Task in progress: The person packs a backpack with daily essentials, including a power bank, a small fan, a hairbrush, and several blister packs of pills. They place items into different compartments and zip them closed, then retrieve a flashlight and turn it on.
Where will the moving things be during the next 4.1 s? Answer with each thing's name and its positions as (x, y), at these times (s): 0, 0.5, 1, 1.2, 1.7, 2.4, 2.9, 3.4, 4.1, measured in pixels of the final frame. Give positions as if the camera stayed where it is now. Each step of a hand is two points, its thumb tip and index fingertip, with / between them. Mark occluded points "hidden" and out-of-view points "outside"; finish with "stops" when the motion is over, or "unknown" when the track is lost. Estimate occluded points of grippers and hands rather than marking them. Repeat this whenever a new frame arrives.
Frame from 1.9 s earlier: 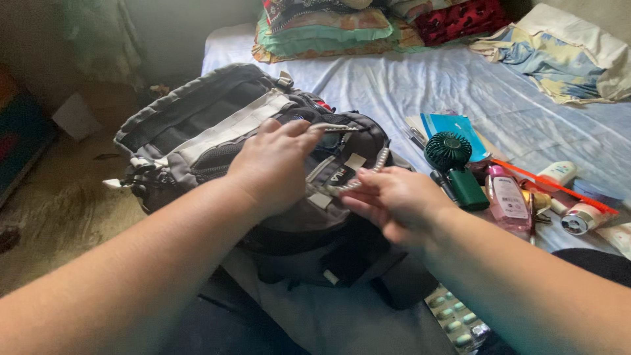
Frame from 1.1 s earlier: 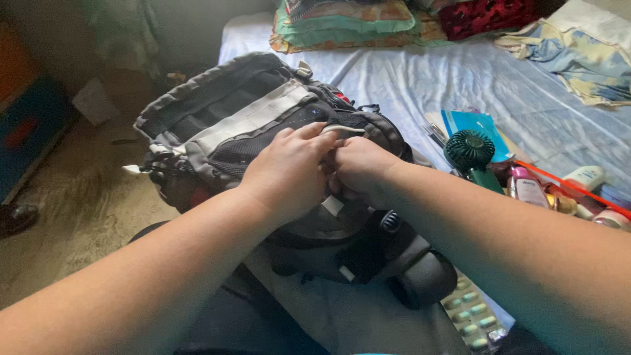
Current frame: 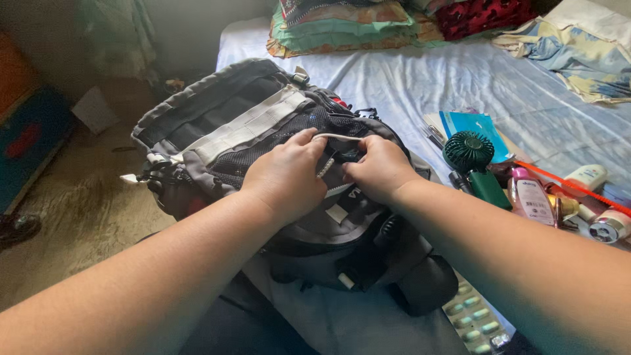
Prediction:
left hand: (313, 181)/(322, 137) (312, 158)/(312, 118) (315, 159)/(316, 118) (317, 158)/(320, 116) (317, 168)/(327, 124) (326, 183)/(335, 139) (336, 210)/(343, 152) (341, 215)/(344, 178) (334, 154)/(346, 131)
right hand: (346, 167)/(357, 147) (335, 165)/(350, 140) (324, 161)/(322, 164) (322, 162)/(320, 166) (322, 172)/(319, 173) (333, 163)/(330, 169) (378, 165)/(392, 150) (382, 188)/(400, 194) (406, 80)/(382, 90)

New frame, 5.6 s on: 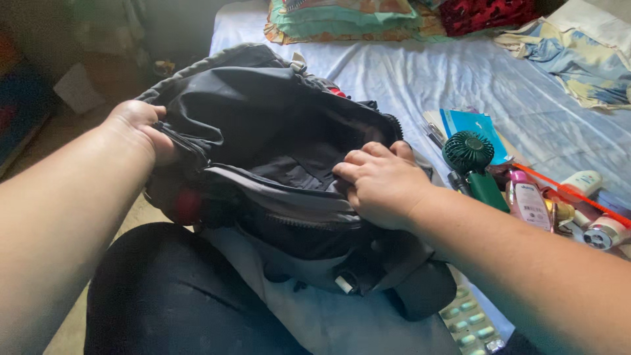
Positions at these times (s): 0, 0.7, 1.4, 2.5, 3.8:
gray and black backpack: (291, 176) (294, 178) (288, 170) (288, 174) (280, 167)
blister strip of white round pills: (489, 276) (489, 276) (489, 276) hidden (484, 223)
left hand: (161, 100)/(182, 101) (342, 181)/(348, 162) (179, 97)/(156, 89) (370, 156)/(359, 121) (432, 263)/(432, 247)
right hand: (348, 195)/(340, 174) (405, 121)/(374, 136) (370, 185)/(364, 162) (418, 152)/(407, 142) (469, 202)/(472, 209)

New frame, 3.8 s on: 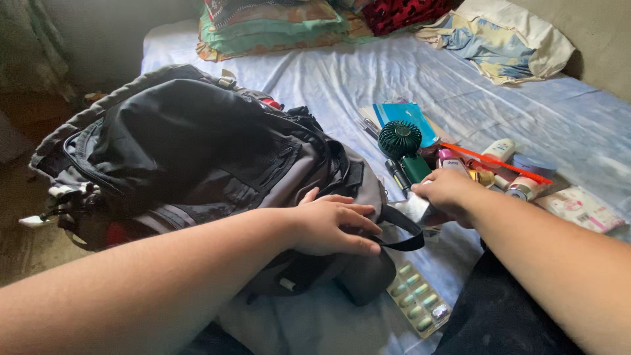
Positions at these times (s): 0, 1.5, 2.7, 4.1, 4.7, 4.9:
large blister pack of green capsules: (418, 300) (418, 300) (418, 300) (425, 189) (308, 174) (329, 164)
blister strip of white round pills: (416, 207) (356, 205) (313, 200) (295, 175) (285, 169) (281, 151)
small silver foil blister pack: hidden hidden (369, 177) (307, 206) (316, 189) (319, 184)
left hand: (374, 252)/(377, 236) (367, 201)/(362, 201) (318, 167)/(340, 180) (270, 151)/(312, 159) (258, 144)/(302, 150) (270, 140)/(311, 147)
right hand: (411, 188)/(415, 194) (411, 205)/(402, 192) (361, 170)/(362, 149) (414, 179)/(435, 177) (307, 206)/(299, 162) (345, 172)/(330, 152)

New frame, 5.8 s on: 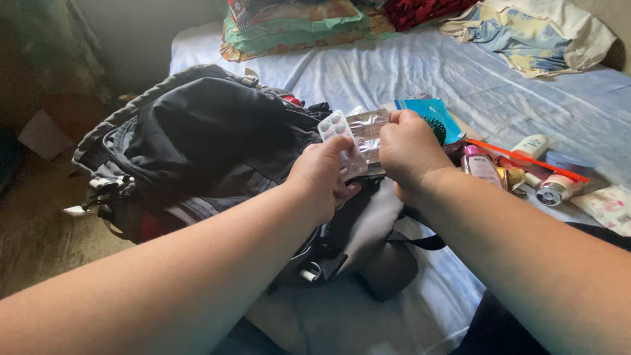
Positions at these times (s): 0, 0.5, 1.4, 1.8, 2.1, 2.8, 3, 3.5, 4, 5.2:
gray and black backpack: (248, 181) (248, 181) (242, 177) (257, 178) (257, 169) (262, 167) (262, 167) (261, 165) (262, 164) (252, 172)
large blister pack of green capsules: (367, 141) (360, 150) (310, 161) (281, 119) (292, 120) (286, 117) (284, 120) (286, 113) (290, 116) (444, 201)
blister strip of white round pills: (341, 141) (353, 151) (313, 160) (281, 119) (289, 121) (289, 118) (282, 118) (283, 112) (286, 116) (444, 201)
small silver foil blister pack: (347, 158) (357, 170) (316, 165) (284, 121) (293, 123) (291, 120) (290, 122) (288, 115) (292, 118) (447, 203)
left hand: (349, 141)/(348, 145) (365, 166)/(358, 148) (311, 139)/(333, 147) (292, 100)/(298, 116) (308, 113)/(309, 127) (314, 118)/(300, 122) (312, 118)/(303, 122) (308, 105)/(305, 113) (313, 108)/(307, 115) (314, 151)/(312, 143)
right hand: (382, 134)/(369, 119) (353, 147)/(354, 139) (333, 144)/(318, 145) (324, 159)/(310, 148) (316, 155)/(317, 143) (333, 123)/(334, 132) (332, 118)/(334, 128) (325, 132)/(325, 126) (327, 128)/(324, 130) (421, 189)/(435, 187)

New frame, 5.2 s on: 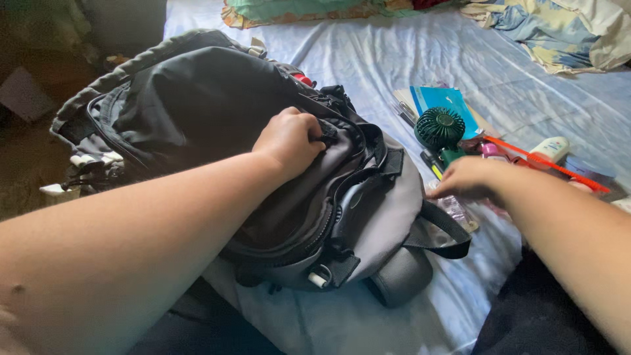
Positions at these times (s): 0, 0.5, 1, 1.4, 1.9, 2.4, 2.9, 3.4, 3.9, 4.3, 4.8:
large blister pack of green capsules: (454, 209) (434, 236) stops
left hand: (320, 146)/(318, 136) (329, 153)/(329, 136) (313, 119)/(301, 117) (319, 132)/(319, 127) (331, 128)/(330, 136) (322, 129)/(324, 134) (330, 125)/(322, 135) (323, 138)/(328, 152) (329, 124)/(327, 145) (305, 155)/(310, 165) (297, 174)/(299, 184)
right hand: (428, 193)/(443, 191) (345, 128)/(338, 126) (320, 128)/(324, 131) (323, 119)/(330, 122) (328, 118)/(331, 119) (328, 118)/(332, 119) (330, 123)/(334, 123) (329, 127)/(334, 128) (330, 120)/(337, 124) (332, 122)/(337, 127) (331, 126)/(336, 131)

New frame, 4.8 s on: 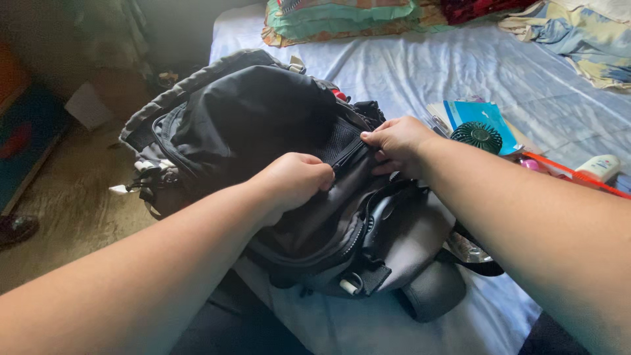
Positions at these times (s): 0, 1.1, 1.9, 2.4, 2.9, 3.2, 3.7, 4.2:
gray and black backpack: (294, 177) (282, 175) (286, 175) (283, 175) (280, 173) (282, 174) stops
large blister pack of green capsules: (466, 248) (464, 207) (394, 150) (365, 195) (361, 192) (379, 192) (388, 194) (389, 209)
blister strip of white round pills: hidden hidden (386, 146) (361, 185) (358, 181) (371, 183) (390, 167) (396, 187)
small silver foil blister pack: hidden hidden (389, 146) (364, 189) (361, 187) (376, 188) (389, 185) (393, 198)
left hand: (330, 180)/(331, 190) (337, 169)/(321, 167) (323, 146)/(325, 135) (319, 149)/(338, 141) (322, 130)/(331, 121) (312, 127)/(324, 119) (312, 144)/(333, 136) (331, 170)/(326, 158)
right hand: (361, 136)/(365, 141) (451, 233)/(471, 227) (393, 145)/(381, 138) (381, 199)/(342, 151) (367, 196)/(328, 148) (377, 193)/(337, 149) (393, 178)/(380, 173) (399, 207)/(377, 186)

